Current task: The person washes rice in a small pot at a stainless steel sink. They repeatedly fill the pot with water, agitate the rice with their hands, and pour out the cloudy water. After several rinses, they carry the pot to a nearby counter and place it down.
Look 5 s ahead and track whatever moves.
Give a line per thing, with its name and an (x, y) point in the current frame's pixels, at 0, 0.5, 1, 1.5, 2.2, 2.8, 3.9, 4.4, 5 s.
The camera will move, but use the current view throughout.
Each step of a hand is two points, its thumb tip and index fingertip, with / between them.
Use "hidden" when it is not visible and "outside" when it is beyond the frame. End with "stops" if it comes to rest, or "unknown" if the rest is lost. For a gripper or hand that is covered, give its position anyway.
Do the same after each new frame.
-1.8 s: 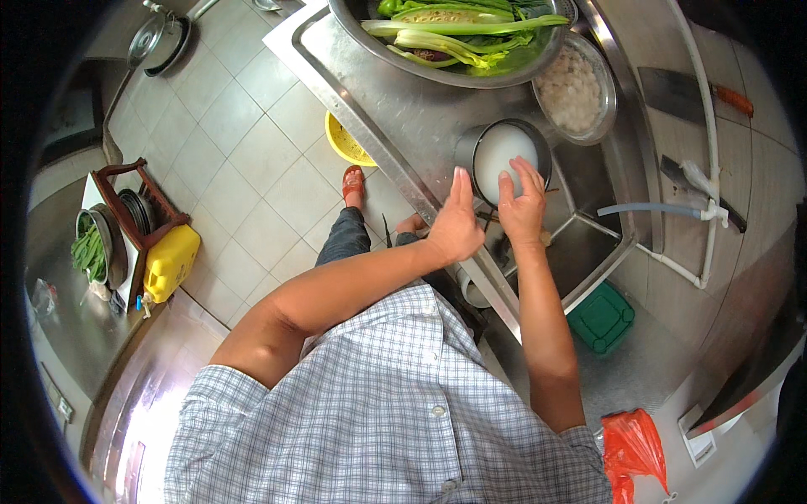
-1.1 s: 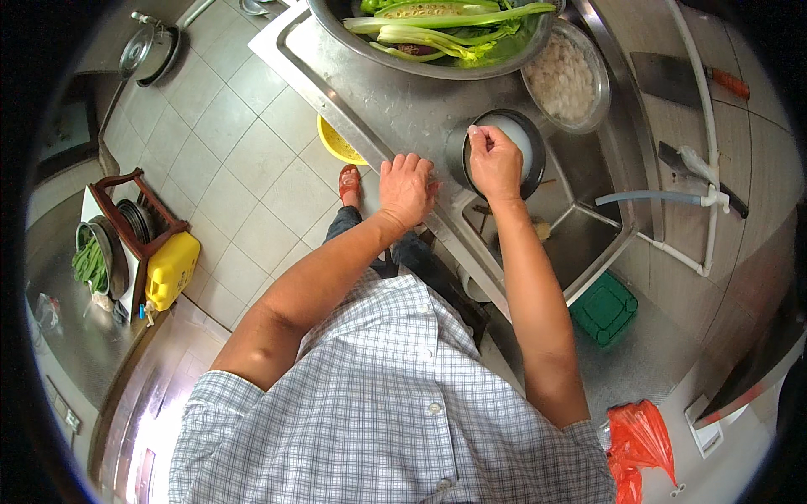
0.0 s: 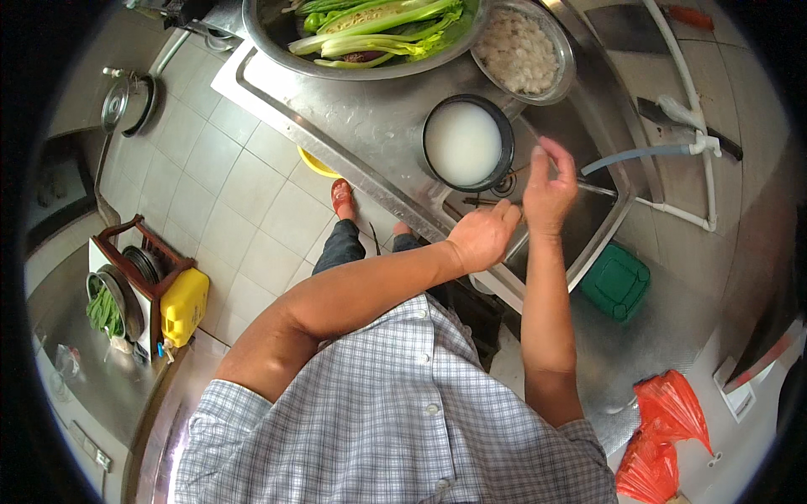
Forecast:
small black pot of rice: (467, 144) (467, 144) (462, 142) (484, 158) (528, 188) (548, 200) (552, 204) (556, 203) (562, 205)
left hand: (496, 241)/(510, 215) (401, 172)/(394, 177) (421, 145)/(416, 135) (430, 149)/(432, 142) (489, 168)/(473, 131) (516, 175)/(495, 149) (533, 176)/(499, 145) (536, 177)/(501, 144) (544, 177)/(510, 138)
right hand: (535, 152)/(538, 143) (441, 221)/(439, 212) (465, 216)/(486, 207) (539, 167)/(520, 148) (554, 190)/(548, 175) (558, 201)/(551, 184) stops

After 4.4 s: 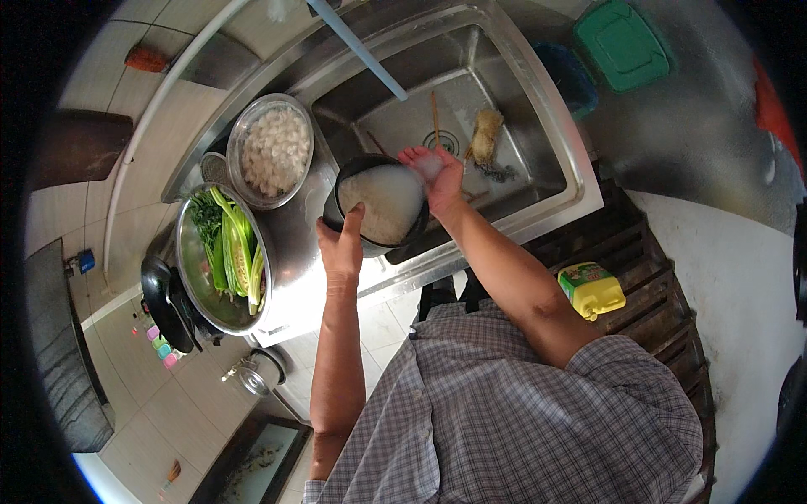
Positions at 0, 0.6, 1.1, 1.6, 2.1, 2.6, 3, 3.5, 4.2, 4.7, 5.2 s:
small black pot of rice: (377, 203) (375, 203) (375, 199) (371, 197) (369, 197) (368, 195) (368, 195) (374, 180) (392, 129) (405, 120) (406, 123)
left hand: (358, 205)/(337, 211) (354, 201)/(331, 206) (354, 199)/(314, 204) (350, 197)/(306, 198) (351, 195)/(301, 195) (351, 193)/(297, 191) (350, 190)/(296, 190) (352, 188)/(345, 189) (378, 146)/(375, 151) (388, 139)/(394, 140) (390, 142)/(395, 144)
right hand: (439, 144)/(415, 146) (436, 141)/(412, 146) (437, 148)/(415, 149) (435, 152)/(414, 152) (436, 157)/(417, 158) (433, 158)/(417, 160) (432, 158)/(417, 158) (438, 136)/(435, 146) outside outside outside

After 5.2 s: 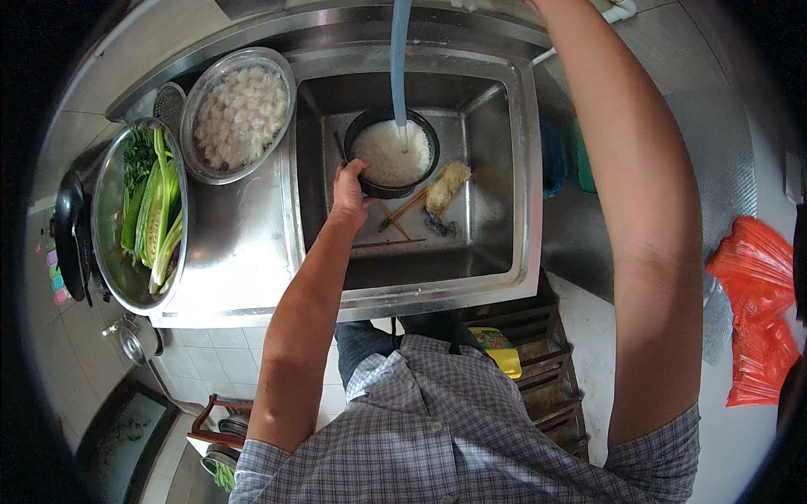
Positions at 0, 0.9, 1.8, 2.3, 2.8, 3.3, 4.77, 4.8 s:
small black pot of rice: (392, 151) (390, 156) (394, 155) (387, 198) (345, 234) (331, 247) (344, 253) (345, 253)
left hand: (361, 160)/(362, 162) (363, 166)/(361, 166) (368, 169)/(355, 158) (353, 198)/(348, 197) (299, 243)/(305, 235) (288, 260)/(292, 244) (294, 260)/(305, 243) (295, 261)/(305, 244)
right hand: outside outside outside (387, 204)/(379, 181) (341, 257)/(345, 216) (316, 244)/(312, 248) (343, 268)/(353, 241) (336, 267)/(347, 245)

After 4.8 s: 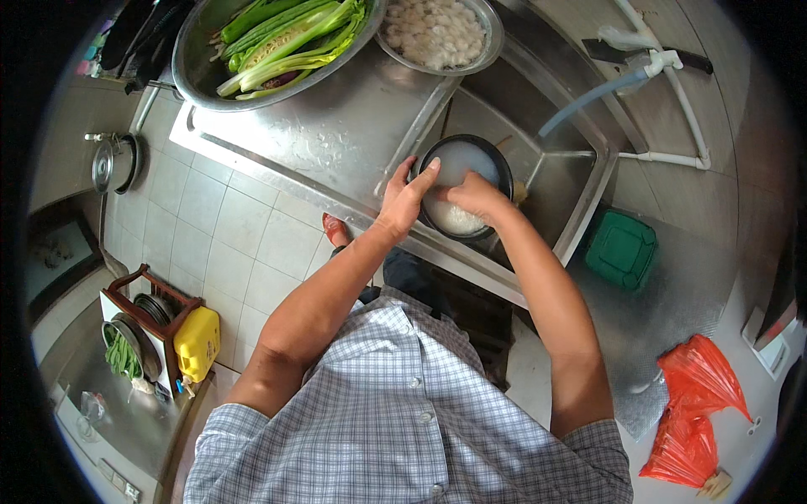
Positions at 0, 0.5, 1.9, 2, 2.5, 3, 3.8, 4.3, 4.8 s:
left hand: (435, 162)/(417, 159) (440, 165)/(419, 158) (450, 166)/(425, 164) (452, 168)/(425, 163) (445, 167)/(424, 160) (443, 158)/(430, 156) (448, 155)/(430, 155) (446, 155)/(425, 154) (440, 150)/(425, 151)
right hand: (436, 194)/(446, 184) (447, 166)/(439, 176) (445, 190)/(449, 190) (445, 182)/(439, 188) (452, 172)/(444, 177) (457, 227)/(444, 212) (464, 201)/(468, 183) (453, 173)/(444, 173) (452, 217)/(447, 205)

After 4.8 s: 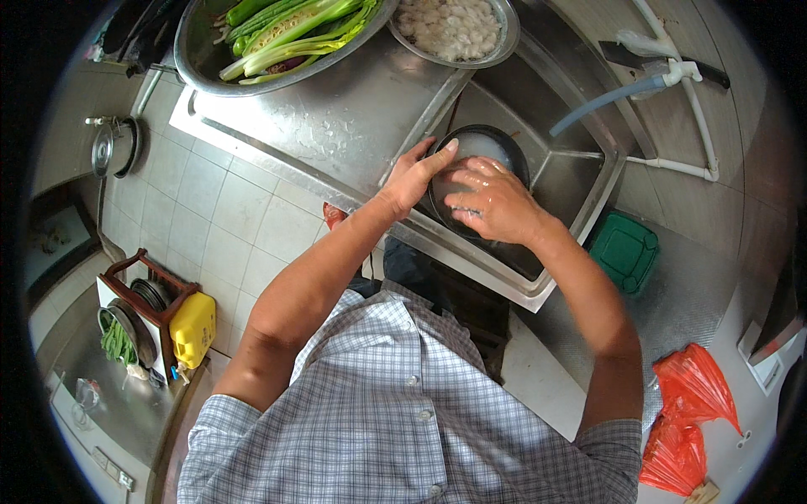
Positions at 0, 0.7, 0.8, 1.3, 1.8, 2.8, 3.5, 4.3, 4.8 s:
small black pot of rice: (479, 179) (479, 182) (479, 181) (478, 182) (480, 180) (492, 182) (477, 176) (468, 169) (467, 166)
left hand: (451, 145)/(433, 144) (453, 151)/(434, 149) (452, 150)/(433, 149) (456, 154)/(431, 147) (456, 151)/(433, 143) (469, 148)/(448, 143) (465, 143)/(435, 137) (475, 142)/(423, 122) (476, 140)/(421, 118)
right hand: (458, 214)/(454, 201) (466, 195)/(469, 171) (463, 193)/(473, 172) (453, 160)/(441, 163) (464, 159)/(460, 166) (475, 173)/(479, 161) (560, 171)/(554, 163) (531, 175)/(521, 162) (531, 175)/(519, 159)

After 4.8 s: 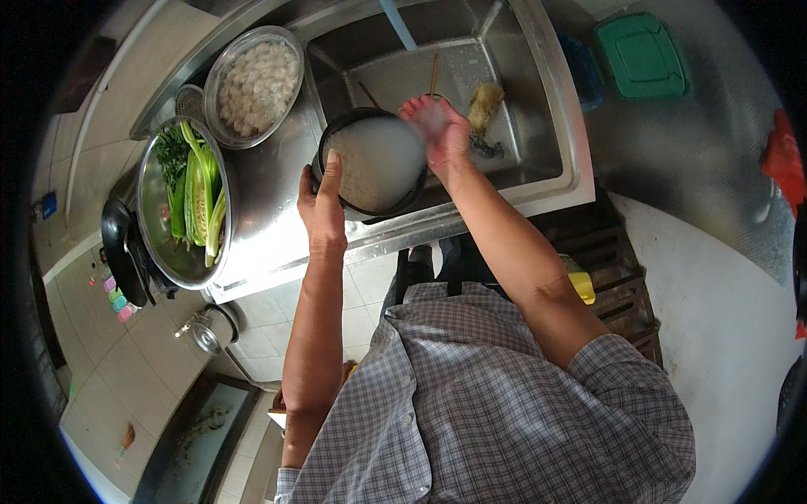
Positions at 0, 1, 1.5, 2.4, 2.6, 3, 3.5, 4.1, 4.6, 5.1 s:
small black pot of rice: (371, 163) (366, 164) (364, 166) (361, 165) (361, 167) (359, 169) stops
left hand: (333, 155)/(313, 168) (334, 152)/(317, 162) (340, 157)/(315, 164) (346, 166)/(315, 166) (346, 167)/(313, 167) (348, 175)/(296, 172) (351, 176)/(296, 171) (353, 179)/(299, 171) (354, 181)/(307, 173) (351, 182)/(295, 174)
right hand: (444, 95)/(421, 95) (437, 103)/(415, 100) (437, 104)/(415, 103) (434, 106)/(413, 106) (432, 107)/(411, 107) (429, 110)/(408, 110) (428, 112)/(408, 112) stops

